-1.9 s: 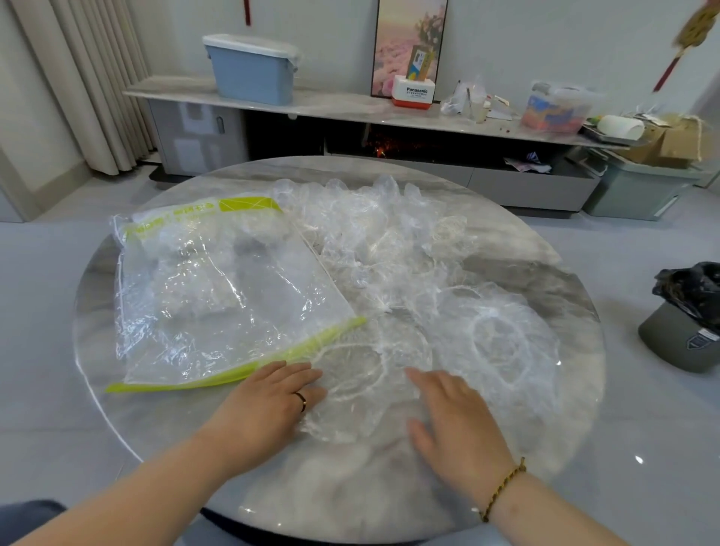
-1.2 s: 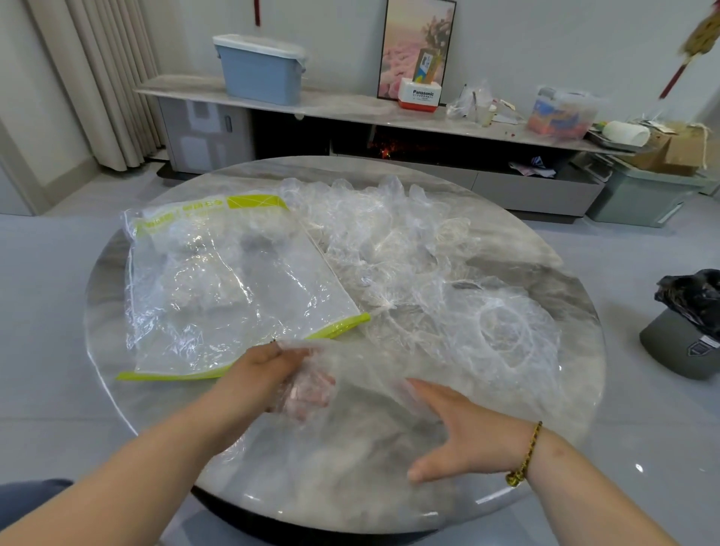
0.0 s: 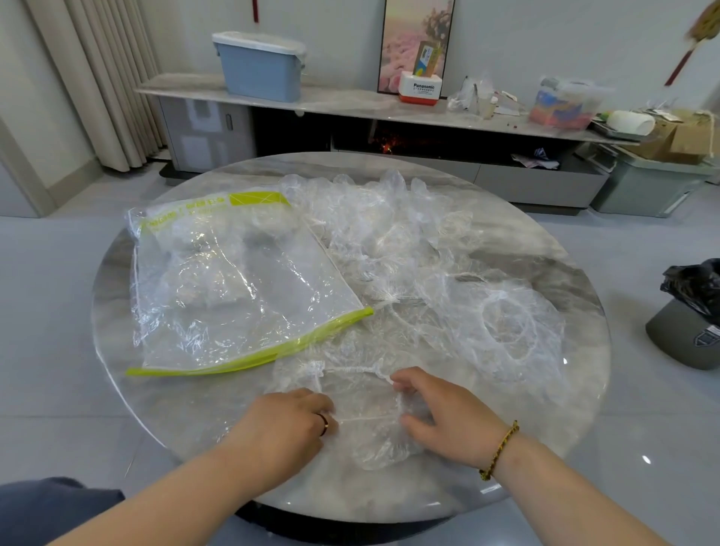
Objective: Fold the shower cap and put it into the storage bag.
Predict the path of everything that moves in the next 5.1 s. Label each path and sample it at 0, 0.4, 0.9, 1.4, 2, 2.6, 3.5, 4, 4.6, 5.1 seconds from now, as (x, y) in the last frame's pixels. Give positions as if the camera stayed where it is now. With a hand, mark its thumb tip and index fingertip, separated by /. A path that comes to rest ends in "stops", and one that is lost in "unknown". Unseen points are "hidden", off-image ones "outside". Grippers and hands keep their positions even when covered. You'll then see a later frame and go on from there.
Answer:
clear plastic shower cap: (358, 405) (356, 402) (347, 395) (337, 376) (337, 396) (347, 385) (340, 402) (353, 387) (357, 394) (364, 393)
left hand: (315, 448)/(313, 474) (310, 419)/(323, 417) (321, 457)/(329, 443) (292, 364)/(291, 384) (290, 359)/(291, 344) (336, 378)/(328, 402) (298, 403)/(314, 423) (348, 389)/(331, 388) (350, 399)/(334, 370) (337, 421)/(359, 386)
right hand: (395, 402)/(382, 364) (421, 406)/(386, 367) (374, 432)/(371, 383) (378, 377)/(382, 392) (383, 376)/(383, 338) (383, 397)/(362, 395) (349, 473)/(331, 441) (374, 388)/(374, 401) (382, 403)/(366, 406) (378, 439)/(357, 366)

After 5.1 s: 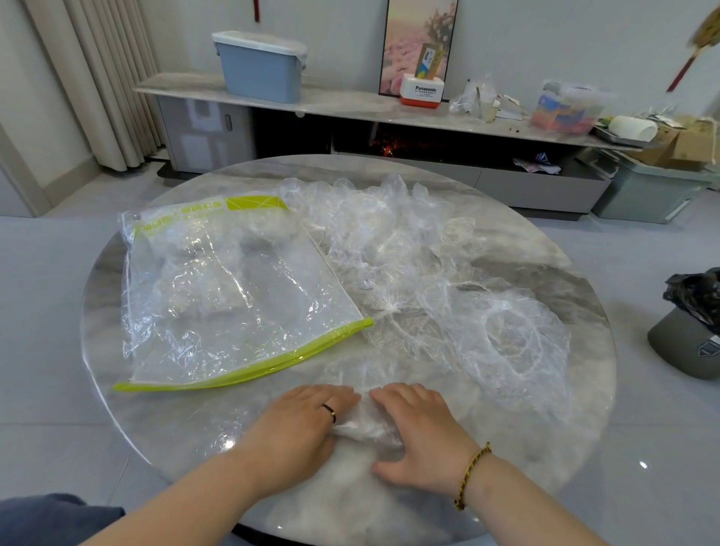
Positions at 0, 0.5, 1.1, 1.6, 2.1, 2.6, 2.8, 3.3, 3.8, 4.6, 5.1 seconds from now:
clear zip storage bag with green trim: (231, 293) (231, 293) (231, 293) (231, 293) (231, 293) (224, 285) (227, 286) (221, 284) (190, 284) (250, 308) (239, 301)
clear plastic shower cap: (363, 411) (357, 403) (366, 410) (364, 413) (355, 370) (328, 377) (327, 380) (295, 399) (269, 289) (231, 283) (232, 278)
left hand: (335, 440)/(358, 402) (332, 371)/(338, 351) (364, 369)/(363, 379) (350, 392)/(342, 399) (237, 423)/(237, 353) (223, 351)/(224, 317) (222, 352)/(227, 348) (215, 329)/(223, 345) (195, 318)/(206, 335) (144, 286)/(136, 305) (146, 284)/(107, 271)
right hand: (377, 463)/(356, 381) (380, 382)/(388, 394) (393, 365)/(396, 361) (365, 381)/(393, 404) (368, 340)/(359, 336) (336, 340)/(330, 345) (335, 339)/(330, 344) (294, 357)/(283, 362) (276, 278)/(270, 277) (233, 261)/(236, 265) (245, 309)/(259, 315)

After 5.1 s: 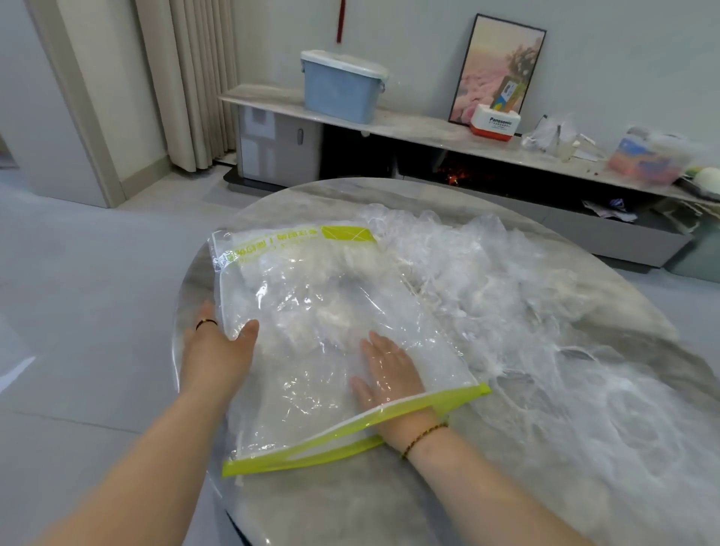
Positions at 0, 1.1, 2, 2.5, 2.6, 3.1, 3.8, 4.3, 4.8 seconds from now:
clear plastic shower cap: (523, 400) (556, 376) (549, 509) (543, 500) (528, 499) outside (475, 521) (477, 510) (483, 506)
left hand: (249, 314)/(209, 293) (476, 495)/(460, 444) outside/(530, 521) (591, 522)/(542, 508) (559, 490)/(505, 487) outside (434, 483)/(405, 533) (484, 499)/(464, 489) outside/(464, 439)
right hand: (348, 355)/(350, 358) (607, 366)/(595, 372) outside/(548, 531) outside/(529, 502) (549, 532)/(549, 520) outside (516, 461)/(515, 476) (489, 530)/(466, 513) outside/(466, 526)

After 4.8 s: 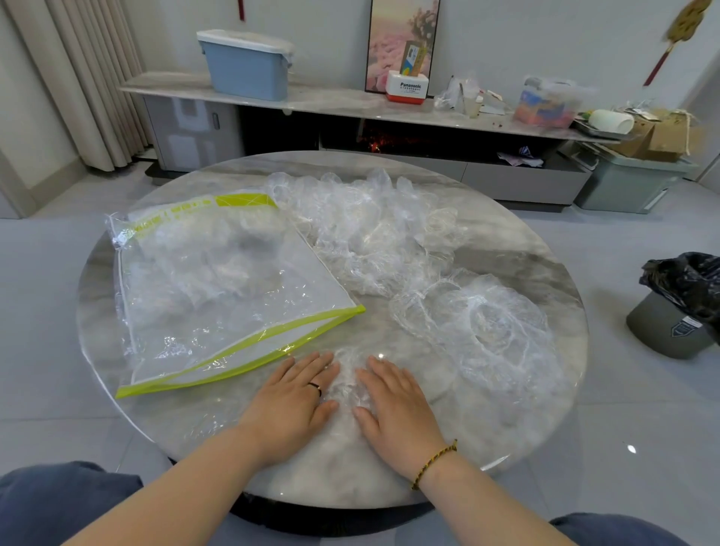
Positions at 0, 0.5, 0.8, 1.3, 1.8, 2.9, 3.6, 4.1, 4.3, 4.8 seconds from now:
clear plastic shower cap: (348, 388) (347, 396) (345, 394) (356, 386) (358, 372) (363, 364) (358, 384) (365, 385) (366, 384) (354, 383)
left hand: (332, 411)/(342, 348) (321, 377)/(315, 380) (316, 406)/(332, 393) (336, 461)/(340, 428) (337, 371)/(336, 387) (339, 404)/(354, 389) (340, 360)/(342, 340) (360, 391)/(343, 417) (371, 384)/(365, 347) (341, 372)/(336, 365)
right hand: (349, 415)/(346, 411) (381, 384)/(372, 370) (380, 396)/(374, 372) (371, 412)/(365, 415) (372, 387)/(376, 385) (377, 383)/(363, 355) (387, 362)/(384, 369) (368, 388)/(359, 398) (369, 394)/(362, 405) (379, 360)/(393, 386)

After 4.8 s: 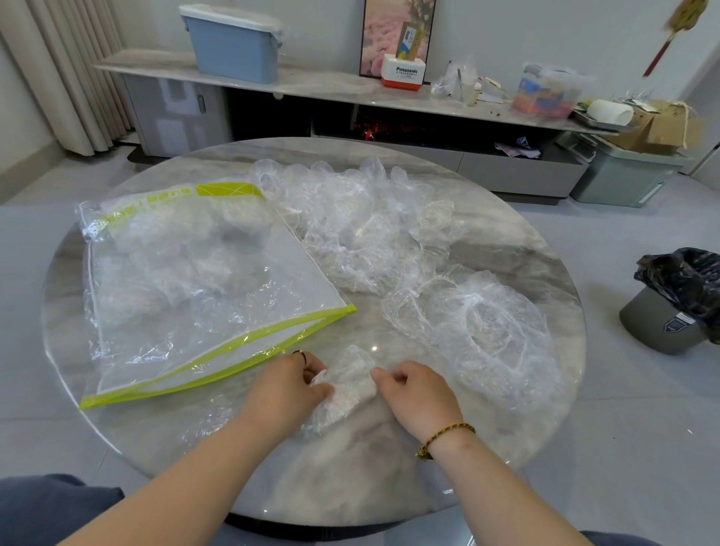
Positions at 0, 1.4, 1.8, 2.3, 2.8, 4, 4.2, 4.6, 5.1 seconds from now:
clear zip storage bag with green trim: (202, 287) (198, 274) (188, 262) (183, 260) (188, 263) (211, 270) stops
clear plastic shower cap: (343, 388) (273, 388) (256, 274) (256, 248) (232, 241) hidden hidden hidden hidden
clear plastic shower cap: (489, 329) (489, 329) (489, 329) (489, 329) (489, 329) (499, 325) (502, 333) (393, 400) (363, 381)
left hand: (330, 376)/(324, 369) (186, 348)/(187, 345) (194, 313)/(212, 316) (179, 301)/(201, 309) (187, 308)/(205, 316) (328, 371)/(317, 325) (345, 359)/(334, 378) (348, 396)/(367, 348) (308, 385)/(289, 401)
right hand: (370, 364)/(384, 391) (259, 356)/(268, 361) (263, 262)/(264, 274) (254, 242)/(273, 226) (217, 265)/(250, 249) (473, 341)/(475, 356) (475, 324)/(470, 349) (361, 419)/(347, 415) (404, 457)/(381, 383)

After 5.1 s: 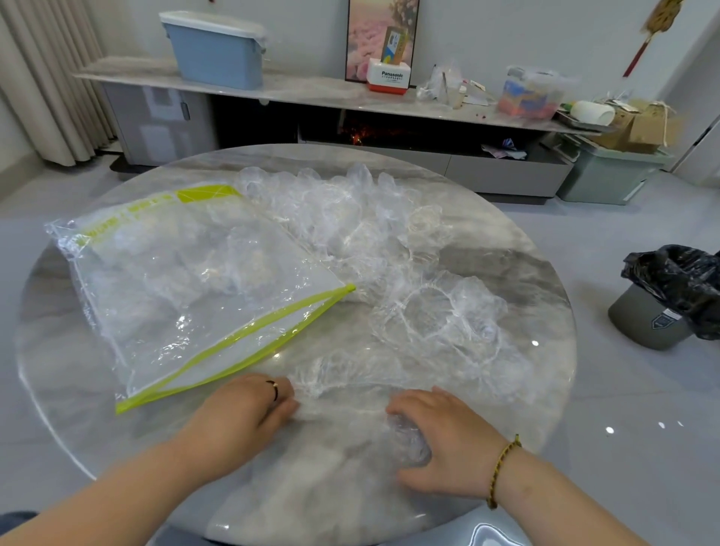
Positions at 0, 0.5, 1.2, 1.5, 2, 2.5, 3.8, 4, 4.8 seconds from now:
clear plastic shower cap: (354, 394) (355, 385) (367, 389) (352, 409) (351, 398) (352, 389) (354, 367) (350, 361) (359, 341)
left hand: (296, 403)/(278, 420) (308, 359)/(304, 354) (350, 371)/(351, 402) (326, 373)/(325, 380) (330, 449)/(345, 394) (330, 391)/(326, 373) (331, 346)/(318, 367) (340, 351)/(325, 334) (286, 335)/(278, 331)
right hand: (397, 475)/(373, 396) (399, 376)/(396, 371) (393, 392)/(385, 364) (335, 455)/(323, 436) (355, 430)/(355, 436) (371, 393)/(376, 366) (371, 357)/(372, 349) (368, 371)/(365, 360) (352, 316)/(352, 329)

